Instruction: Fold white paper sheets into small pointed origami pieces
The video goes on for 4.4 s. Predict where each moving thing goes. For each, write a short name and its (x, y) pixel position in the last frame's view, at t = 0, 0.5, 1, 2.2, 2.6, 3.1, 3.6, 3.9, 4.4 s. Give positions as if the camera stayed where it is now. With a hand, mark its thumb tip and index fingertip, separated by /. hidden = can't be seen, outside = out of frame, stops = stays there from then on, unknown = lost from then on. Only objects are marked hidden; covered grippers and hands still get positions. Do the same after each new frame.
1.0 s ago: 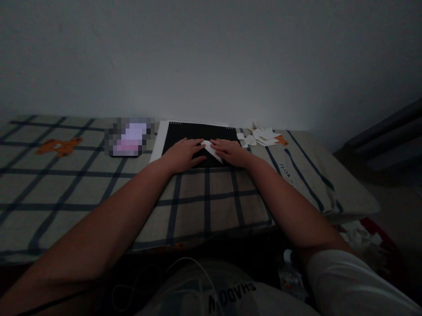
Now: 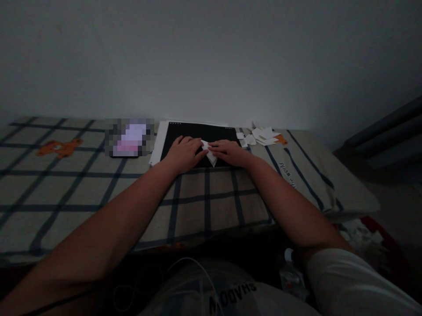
folded white origami paper: (208, 151) (208, 151) (209, 151) (209, 151) (208, 151) (209, 151) (210, 145) (209, 135) (203, 141)
left hand: (208, 151)/(204, 144) (213, 159)/(205, 144) (214, 160)/(206, 144) (213, 161)/(205, 145) (214, 164)/(205, 147) (214, 164)/(205, 146) (210, 150)/(204, 136) (200, 134)/(201, 128) (204, 141)/(201, 135)
right hand: (213, 154)/(204, 150) (215, 156)/(206, 150) (216, 156)/(206, 151) (213, 169)/(206, 152) (212, 155)/(209, 146) (211, 151)/(214, 152) (214, 144)/(218, 148) (214, 136)/(218, 140) (210, 143)/(213, 146)

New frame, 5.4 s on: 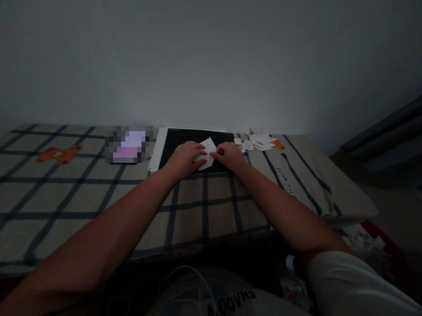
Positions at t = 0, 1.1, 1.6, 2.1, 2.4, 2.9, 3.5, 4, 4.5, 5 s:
folded white origami paper: (206, 154) (205, 156) (205, 157) (205, 156) (205, 157) (205, 154) (204, 154) (203, 155) (202, 155) (197, 154)
left hand: (206, 160)/(207, 155) (203, 164)/(209, 158) (204, 168)/(208, 156) (203, 162)/(208, 158) (204, 168)/(208, 157) (202, 159)/(205, 158) (200, 160)/(203, 154) (199, 157)/(202, 155) (198, 157)/(201, 153) (182, 145)/(168, 133)
right hand: (211, 154)/(216, 154) (212, 157)/(208, 148) (208, 162)/(205, 149) (208, 159)/(205, 151) (206, 165)/(205, 150) (212, 156)/(208, 153) (213, 157)/(207, 150) (211, 157)/(205, 155) (211, 163)/(205, 156) (211, 163)/(205, 157)

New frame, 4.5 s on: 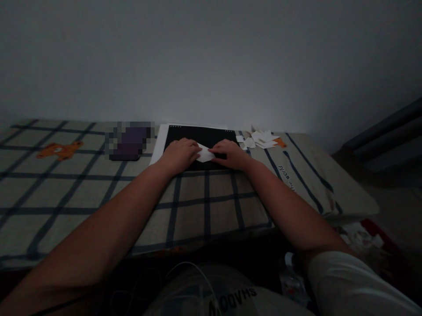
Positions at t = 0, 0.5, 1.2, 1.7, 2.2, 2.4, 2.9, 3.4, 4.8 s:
left hand: (199, 155)/(202, 150) (183, 142)/(169, 130) (181, 137)/(175, 128) (200, 157)/(202, 149) (200, 158)/(202, 151) (200, 157)/(202, 151) (200, 157)/(202, 153) (200, 158)/(202, 154) (202, 160)/(205, 155)

